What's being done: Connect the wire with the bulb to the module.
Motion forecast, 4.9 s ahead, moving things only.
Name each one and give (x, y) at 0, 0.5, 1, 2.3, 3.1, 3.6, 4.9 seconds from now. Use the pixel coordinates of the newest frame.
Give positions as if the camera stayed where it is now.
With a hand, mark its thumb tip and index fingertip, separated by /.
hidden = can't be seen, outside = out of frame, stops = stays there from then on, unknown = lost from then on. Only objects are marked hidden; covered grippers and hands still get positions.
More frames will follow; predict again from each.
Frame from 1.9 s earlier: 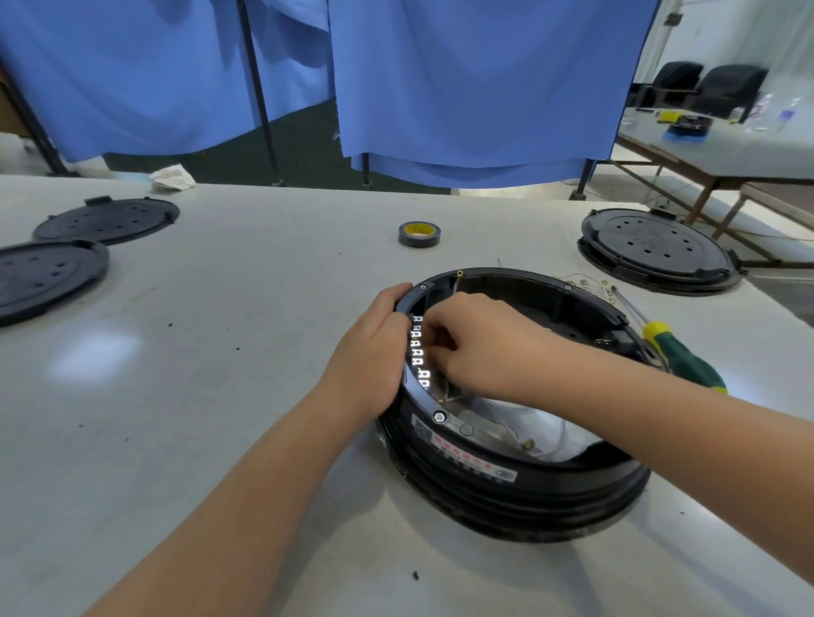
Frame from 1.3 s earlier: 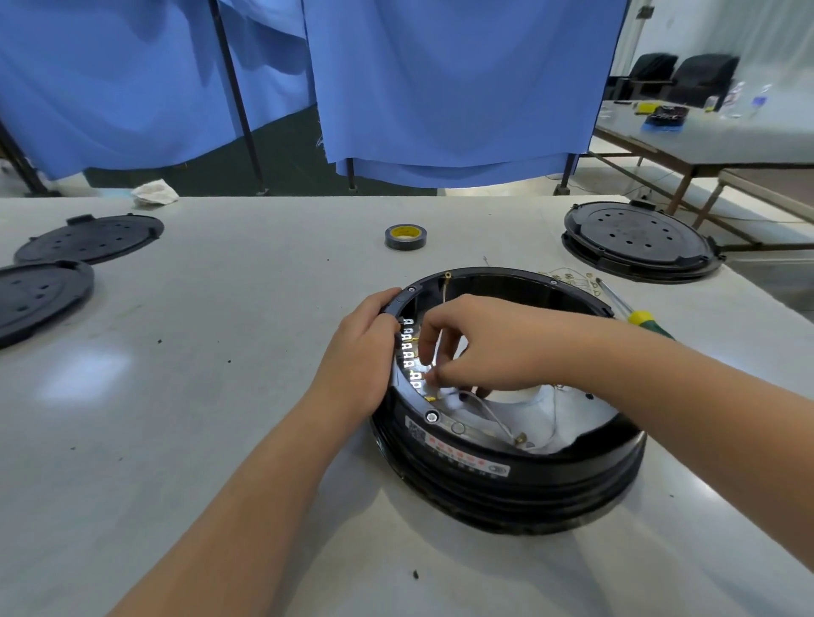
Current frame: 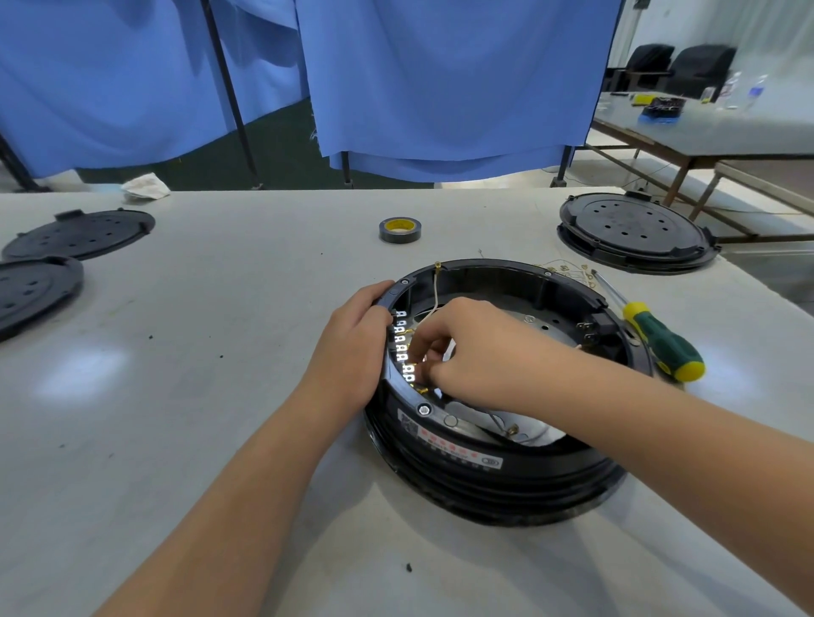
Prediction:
white lead wire with brass terminal: (483, 411) (467, 408) (472, 408) (463, 380) (461, 380) (465, 379) (448, 374)
right hand: (412, 367)/(407, 375) (403, 363)/(405, 371) (402, 362)/(398, 367) (410, 364)/(407, 368) (414, 361)/(402, 364) (402, 366)/(404, 366) (419, 392)/(432, 394)

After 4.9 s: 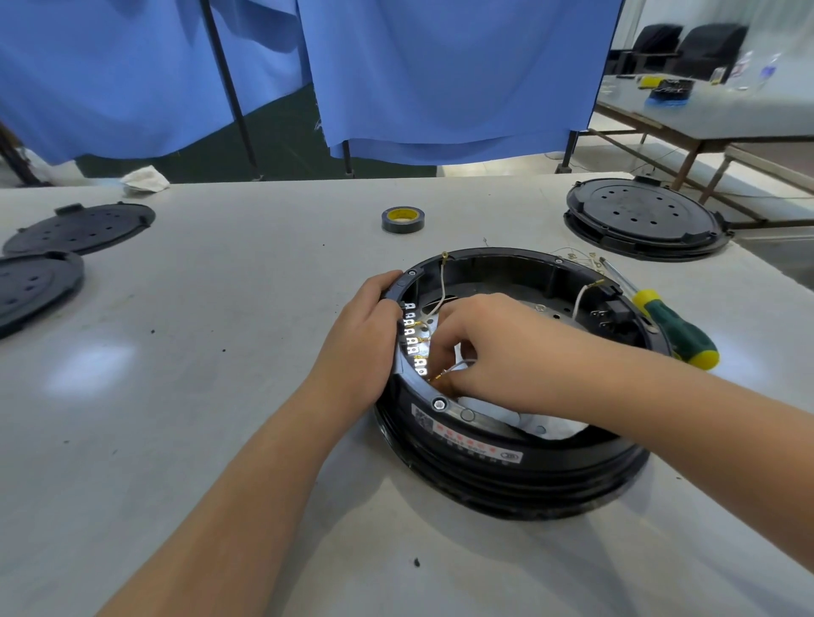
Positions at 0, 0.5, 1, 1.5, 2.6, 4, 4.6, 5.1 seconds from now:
round black cooker base housing: (523, 380) (524, 380) (524, 380) (524, 382) (525, 380) (492, 382) stops
white lead wire with brass terminal: (455, 366) (437, 377) (442, 373) (430, 375) (434, 373) (467, 375) stops
white wire with small bulb: hidden hidden hidden hidden hidden (516, 357) (517, 328) (507, 343)
left hand: (395, 311)/(423, 277) (391, 308)/(421, 276) (396, 306)/(423, 277) (394, 311)/(421, 274) (395, 311)/(418, 272) (370, 294)/(395, 260) (520, 379)/(506, 376) (532, 326)/(522, 318)
right hand: (425, 385)/(439, 387) (421, 383)/(437, 386) (419, 378)/(428, 383) (417, 377)/(432, 388) (416, 376)/(441, 384) (500, 304)/(482, 309) (528, 275)/(502, 259) (515, 313)/(493, 294)

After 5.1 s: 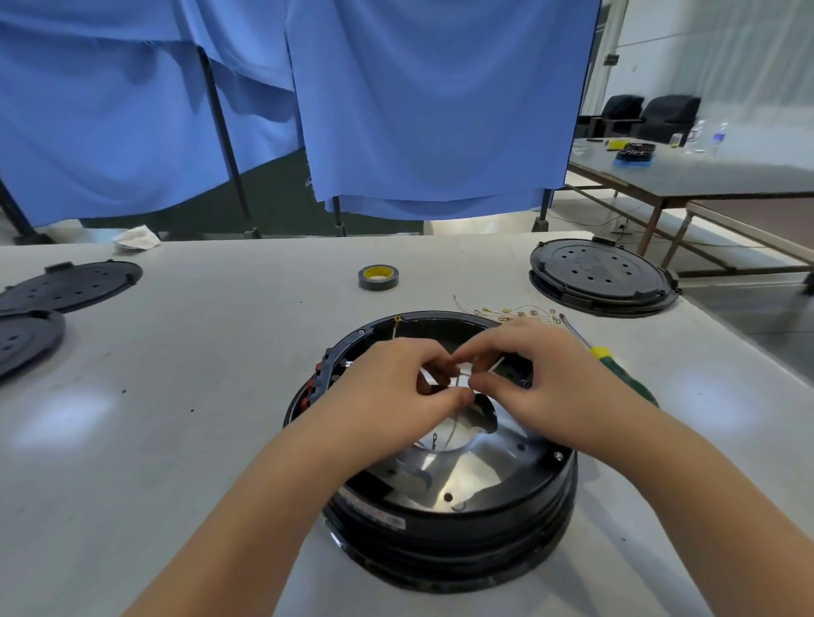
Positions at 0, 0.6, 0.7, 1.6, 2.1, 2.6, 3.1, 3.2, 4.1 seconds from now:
white wire with small bulb: (457, 405) (450, 389) (450, 388) (467, 405) (462, 419) (515, 385) (522, 392) stops
left hand: (479, 388)/(472, 380) (449, 359)/(447, 374) (449, 356)/(444, 369) (524, 354)/(500, 382) (510, 372)/(531, 376) (518, 385)/(523, 409) (519, 390)/(527, 414) (518, 391)/(524, 416) (507, 389)/(518, 408)
right hand: (464, 375)/(441, 358) (471, 354)/(466, 340) (476, 354)/(477, 350) (520, 335)/(487, 305) (521, 321)/(486, 312) (521, 312)/(488, 313) stops

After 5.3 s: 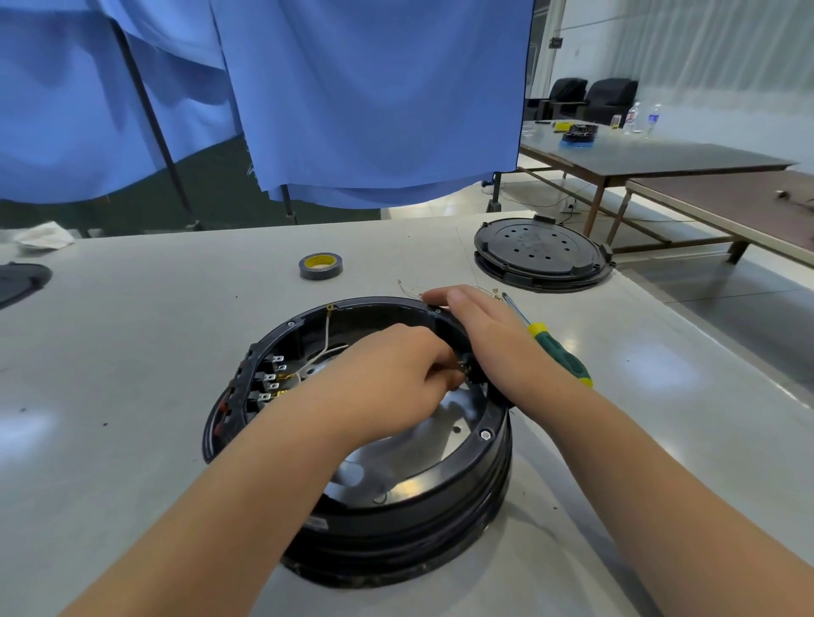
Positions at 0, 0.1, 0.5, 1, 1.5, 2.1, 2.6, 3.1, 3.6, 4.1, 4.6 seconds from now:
white wire with small bulb: (460, 370) (463, 372) (397, 361) stops
short white wire with brass terminals: hidden hidden hidden (482, 285) (473, 279) (465, 213) (454, 218) (360, 276) (331, 293) (332, 315) (341, 331)
left hand: (458, 369)/(453, 386) (463, 361)/(450, 378) (320, 300)/(329, 284) (300, 322)/(319, 301) (303, 319)/(320, 300) (303, 322)/(319, 305) (303, 320)/(321, 304) (302, 284)/(325, 295) (309, 286)/(331, 317) (328, 320)/(334, 334) (342, 345)/(347, 356)
right hand: (451, 291)/(420, 294) (457, 288)/(427, 293) (497, 322)/(480, 307) (488, 280)/(471, 279) (480, 269)/(466, 269) (478, 225)/(475, 214) (468, 235)/(468, 221) (380, 282)/(364, 272) (356, 285)/(335, 282) (332, 304)/(327, 307) (332, 314)/(335, 327)

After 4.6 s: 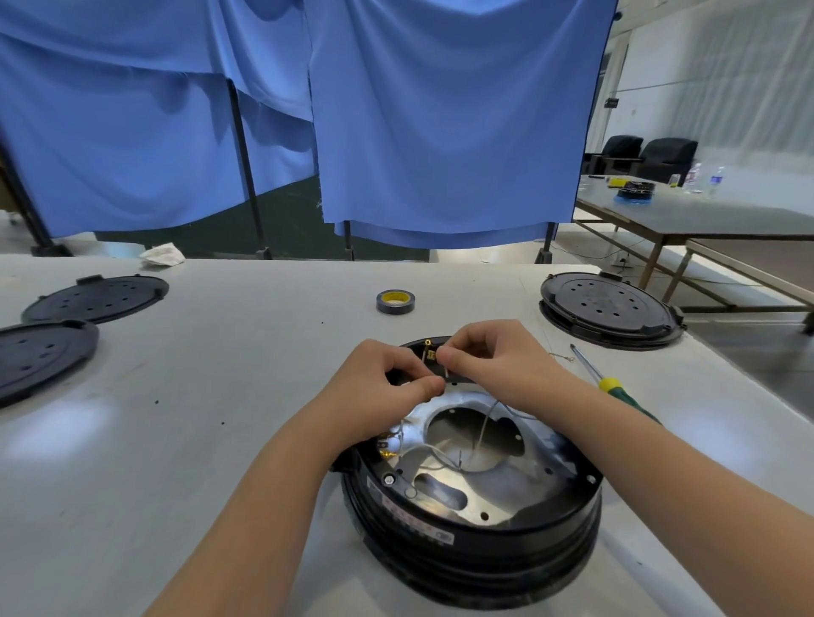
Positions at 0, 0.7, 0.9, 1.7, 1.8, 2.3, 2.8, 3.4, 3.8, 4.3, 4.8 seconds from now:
short white wire with brass terminals: (440, 365) (451, 361) (449, 363) (434, 340) (421, 332) (420, 322) (428, 322) (353, 374) (349, 370) hidden hidden
white jumper wire with several brass terminals: (560, 345) (560, 345) (560, 345) (576, 354) (580, 326) (510, 310) (522, 308) (490, 330) (488, 328) (452, 338) (438, 362)
left hand: (439, 378)/(443, 388) (442, 370)/(430, 387) (441, 371)/(435, 381) (425, 352)/(432, 351) (421, 346)/(426, 352) (420, 331)/(426, 340) (424, 341)/(424, 344) (353, 380)/(350, 392) (348, 380)/(337, 388) (431, 317)/(435, 361) (453, 349)/(446, 363)
right hand: (432, 349)/(435, 361) (498, 303)/(493, 305) (545, 353)/(541, 350) (560, 356)/(551, 351) (556, 333)/(552, 323) (463, 329)/(463, 312) (482, 317)/(482, 304) (475, 343)/(469, 330) (474, 352)/(465, 336) (456, 374)/(450, 356) (457, 361)/(449, 340)

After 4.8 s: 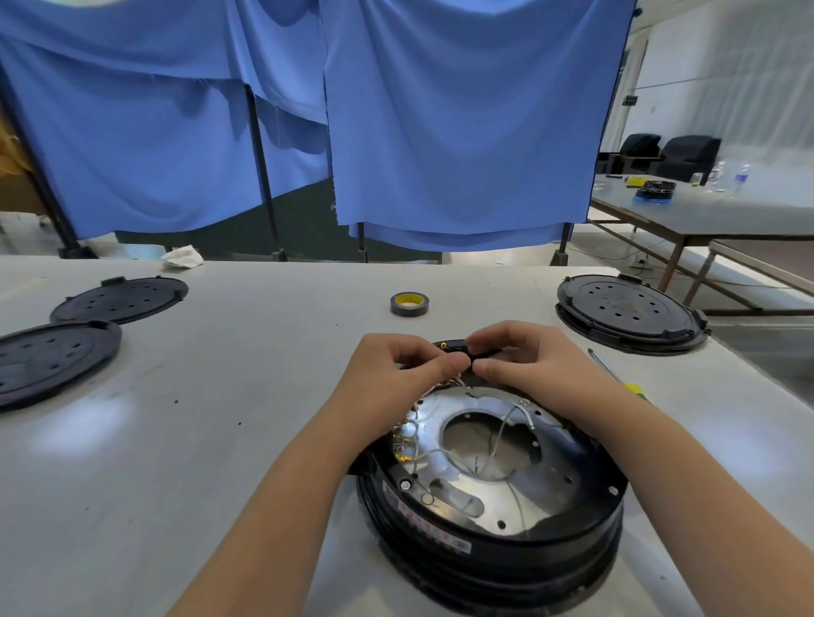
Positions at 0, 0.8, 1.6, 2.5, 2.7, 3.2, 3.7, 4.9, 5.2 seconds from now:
white jumper wire with several brass terminals: (463, 377) (478, 359) (475, 374) (435, 425) (434, 424) (430, 424) stops
left hand: (469, 353)/(461, 368) (478, 392)/(468, 380) (468, 402)/(452, 345) (394, 376)/(413, 331) (395, 376)/(415, 331) (399, 375)/(424, 340) (399, 375)/(425, 349) (396, 377)/(411, 367) (396, 378)/(410, 366)
right hand: (472, 366)/(465, 344) (491, 353)/(479, 342) (476, 360)/(477, 358) (418, 398)/(417, 394) (411, 394)/(414, 392) (416, 400)/(412, 396) (414, 399)/(413, 396) (406, 398)/(409, 399) (401, 388)/(409, 392)

